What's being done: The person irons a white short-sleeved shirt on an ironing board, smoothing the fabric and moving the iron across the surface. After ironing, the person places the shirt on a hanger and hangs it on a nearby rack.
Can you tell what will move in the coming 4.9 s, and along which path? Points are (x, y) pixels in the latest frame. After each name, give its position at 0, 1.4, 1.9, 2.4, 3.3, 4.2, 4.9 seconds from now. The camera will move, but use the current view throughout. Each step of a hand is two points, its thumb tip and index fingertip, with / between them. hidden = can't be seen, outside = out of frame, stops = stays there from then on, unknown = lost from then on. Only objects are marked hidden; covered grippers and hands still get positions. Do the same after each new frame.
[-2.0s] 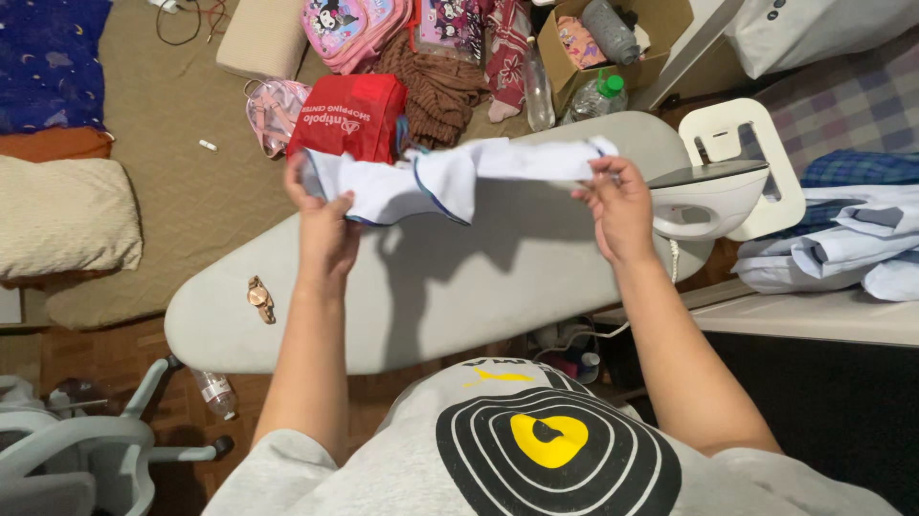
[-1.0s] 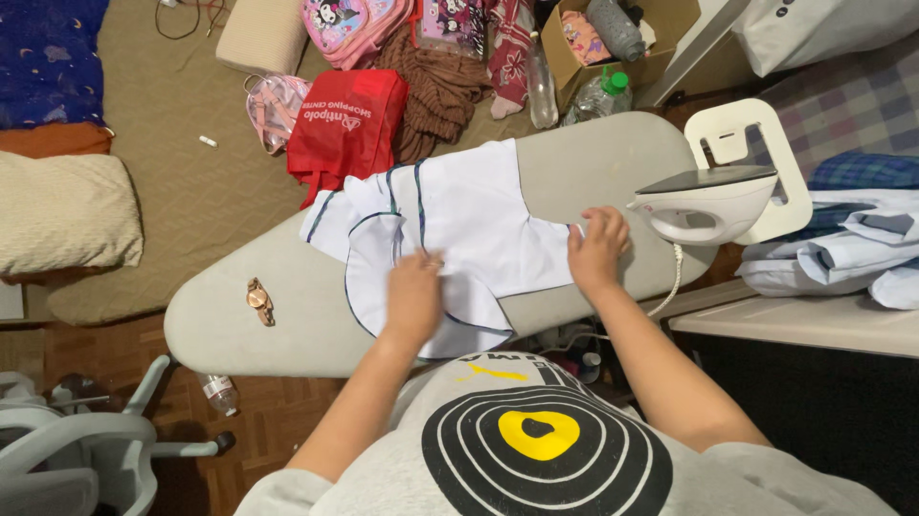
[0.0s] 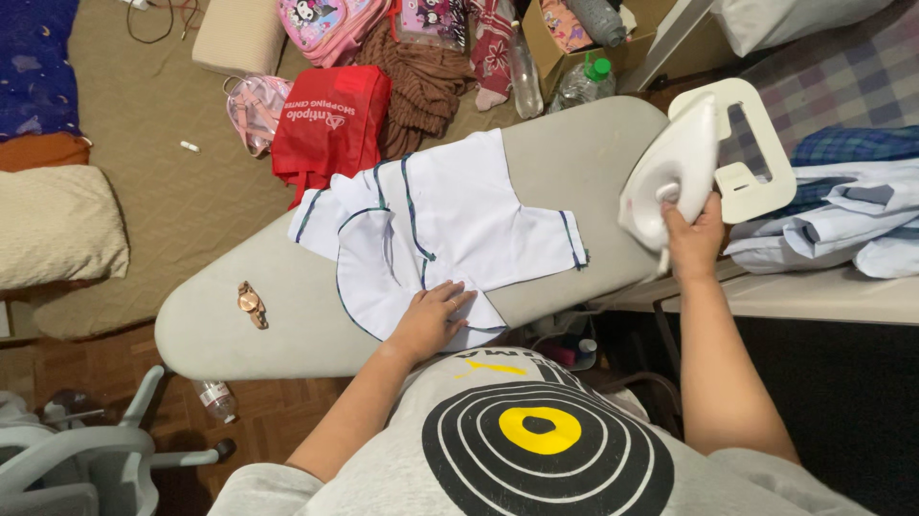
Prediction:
white clothes iron: (672, 172) (523, 289) (496, 280) (520, 299) (542, 299) (535, 250) (537, 246)
left hand: (463, 325)/(473, 292) (456, 353)/(459, 296) (458, 352)/(462, 298) (458, 351)/(465, 299) (439, 324)/(452, 292) (446, 327)/(454, 285) (442, 319)/(453, 288)
right hand: (659, 204)/(679, 189) (509, 275)/(523, 277) (481, 264)/(497, 262) (503, 282)/(521, 278) (539, 275)/(557, 280) (531, 220)/(551, 236) (536, 217)/(554, 234)

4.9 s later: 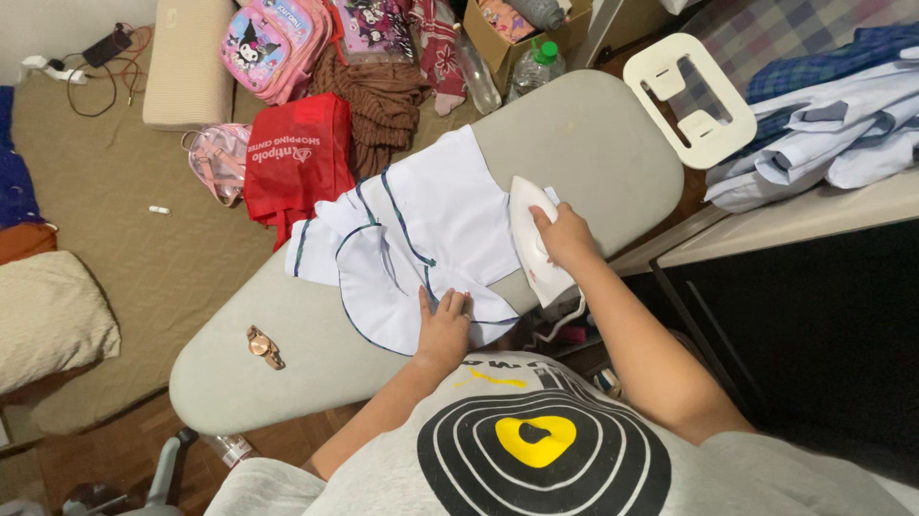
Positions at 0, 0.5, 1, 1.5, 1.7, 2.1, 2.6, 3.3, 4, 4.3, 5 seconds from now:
white short-sleeved shirt with plaid trim: (424, 239) (424, 239) (424, 239) (424, 239) (424, 239) (424, 239) (424, 239) (443, 231) (435, 246) (426, 261) (360, 284)
white clothes iron: (540, 239) (546, 300) (562, 270) (533, 263) (541, 276) (557, 277) (620, 314) (660, 145) stops
left hand: (461, 330)/(465, 297) (460, 329)/(463, 299) (458, 331)/(464, 300) (462, 341)/(466, 303) (460, 335)/(466, 301) (456, 340)/(460, 300) (473, 339)/(461, 306) (499, 276)/(508, 256) (479, 298)/(487, 275) (443, 374)/(442, 310) (277, 306)/(282, 293)
right hand: (534, 212)/(554, 224) (536, 287)/(548, 286) (555, 243)/(575, 252) (521, 235)/(542, 240) (528, 248)/(549, 258) (547, 247)/(567, 255) (601, 289)/(615, 293) (642, 180)/(665, 148) (592, 245)/(582, 226) (574, 236)/(567, 227) (548, 285)/(534, 282)

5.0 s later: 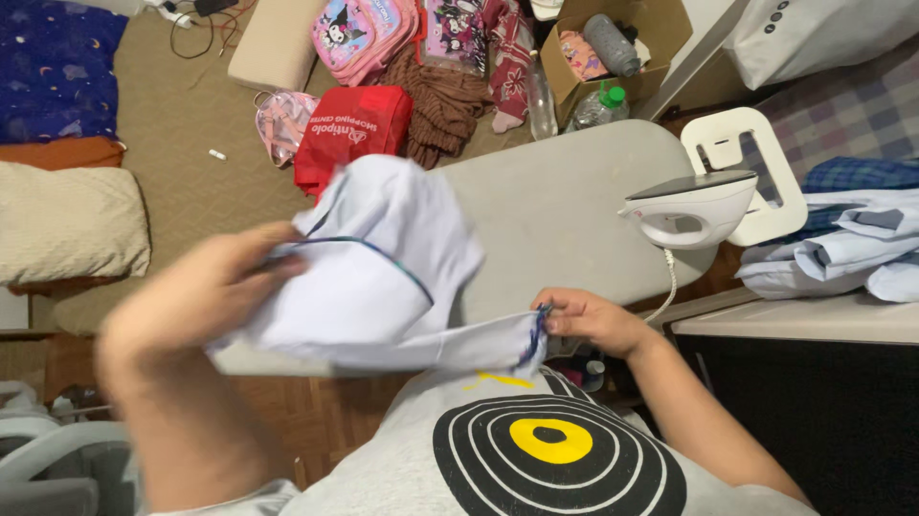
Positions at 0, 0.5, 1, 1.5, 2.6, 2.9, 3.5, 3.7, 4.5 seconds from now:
white short-sleeved shirt with plaid trim: (376, 272) (427, 271) (400, 263) (400, 263) (400, 263) (400, 263) (400, 263) (399, 287) (398, 296)
white clothes iron: (692, 208) (692, 208) (692, 208) (619, 229) (523, 266) (518, 291) (503, 259) (479, 268) (480, 270)
left hand: (291, 274)/(298, 262) (435, 160)/(429, 126) (482, 318)/(488, 262) (467, 320)/(442, 255) (466, 315)/(440, 253) (470, 314)/(442, 251) (410, 264)/(388, 232) (377, 256)/(363, 244) (338, 265)/(306, 257)
right hand: (550, 320)/(537, 315) (587, 258)/(596, 255) (651, 266)/(691, 251) (620, 223)/(621, 224) (530, 228)/(539, 250) (525, 260)/(535, 277) (492, 254)/(511, 246) (457, 252)/(480, 242) (460, 243)/(485, 241)

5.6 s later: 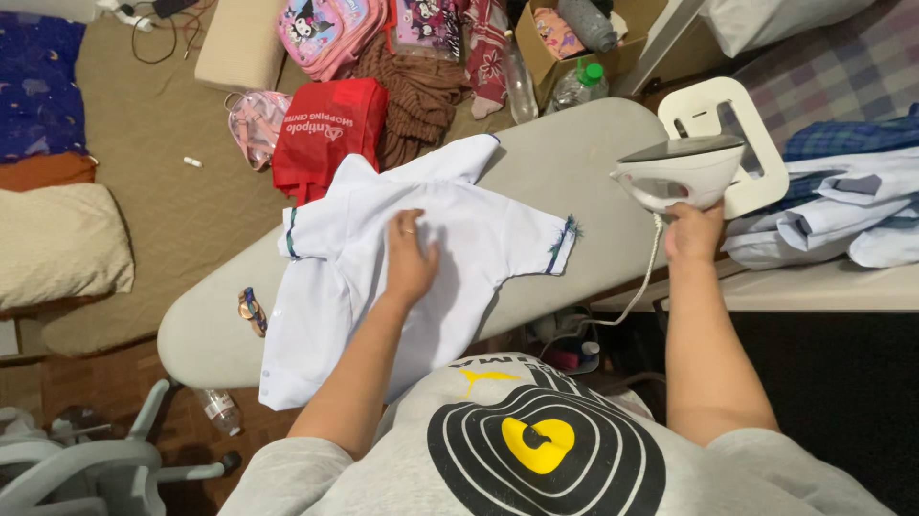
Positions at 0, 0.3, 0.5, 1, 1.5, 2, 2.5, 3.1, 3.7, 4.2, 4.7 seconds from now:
white short-sleeved shirt with plaid trim: (385, 265) (385, 265) (385, 265) (385, 265) (385, 265) (385, 265) (385, 265) (385, 265) (385, 265) (392, 234) (360, 255)
white clothes iron: (682, 173) (685, 173) (670, 159) stops
black plastic hanger: hidden hidden hidden hidden hidden outside outside outside (532, 53) (495, 100) (402, 147)
left hand: (432, 243)/(420, 209) (492, 272)/(497, 237) (553, 271)/(563, 239) (800, 269)/(810, 253) (863, 263)/(860, 248) outside outside (691, 195)/(701, 126) (375, 235)/(369, 221) (403, 244)/(404, 240) (401, 215)/(427, 215)
right hand: (670, 207)/(699, 173) (665, 209)/(694, 179) (669, 230)/(712, 199) (806, 273)/(828, 256) (823, 313)/(830, 284) outside outside (757, 109)/(802, 50) (523, 168)/(531, 152) (508, 191)/(521, 169) (448, 248)/(451, 255)

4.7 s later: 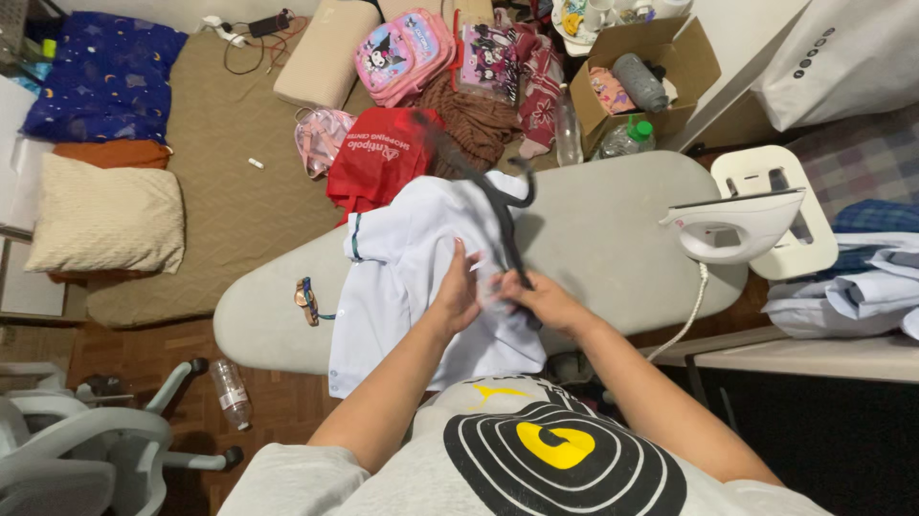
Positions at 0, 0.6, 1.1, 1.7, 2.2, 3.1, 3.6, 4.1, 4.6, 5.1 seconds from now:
white short-sleeved shirt with plaid trim: (428, 280) (493, 333) (484, 293) (495, 294) (497, 311) (509, 300) (519, 297) (628, 338) hidden hidden
black plastic hanger: (481, 186) (504, 125) (571, 103) (551, 240) (513, 249) (515, 229) (472, 243) (531, 204) (528, 168) (592, 160)
left hand: (466, 248)/(487, 253) (502, 241)/(530, 233) (399, 221)/(405, 209) (451, 273)/(440, 288) (472, 242)/(474, 240) (479, 233)/(482, 206) (444, 252)/(438, 220) (499, 231)/(482, 211) (504, 197)/(491, 165) (394, 182)/(393, 168)
right hand: (509, 286)/(508, 294) (552, 272)/(548, 241) (623, 204)/(622, 210) (609, 285)/(595, 290) (555, 293)/(546, 293) (568, 311)/(565, 298) (584, 281)/(586, 280) (648, 212)/(661, 209) (709, 235)/(767, 190) (777, 218)/(768, 214)

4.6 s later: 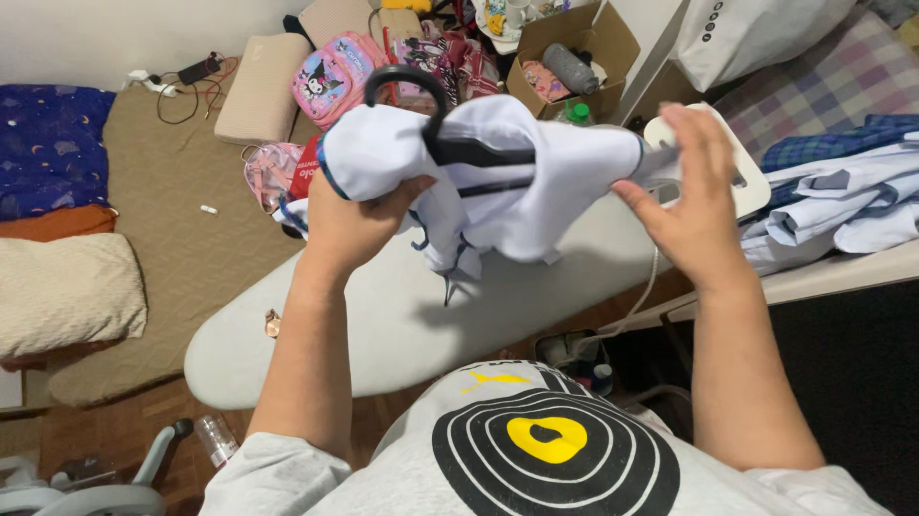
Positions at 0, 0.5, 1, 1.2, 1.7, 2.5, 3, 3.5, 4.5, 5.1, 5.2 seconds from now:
white short-sleeved shirt with plaid trim: (488, 193) (513, 213) (508, 197) (513, 183) (492, 240) (468, 275) (472, 278) (471, 274) (470, 279) (464, 287) (472, 286)
black plastic hanger: (452, 152) (511, 134) (494, 132) (490, 100) (480, 107) (429, 188) stops
left hand: (432, 182)/(413, 153) (329, 188)/(326, 175) (255, 191)/(220, 173) (372, 225)/(338, 200) (393, 296)/(382, 282) (417, 314)/(409, 303) (450, 313)/(444, 317) (429, 311)/(417, 293) (412, 315)/(387, 311) (433, 296)/(419, 295) (470, 287)/(465, 298)
right hand: (628, 184)/(666, 132) (688, 160)/(681, 158) (700, 148)/(701, 155) (690, 149)/(687, 153) (688, 147)/(669, 146) (507, 271)/(523, 284) (523, 190)/(520, 194) (565, 281)/(566, 276) (557, 255)/(587, 226) (543, 248)/(554, 231) (542, 250)/(549, 238)

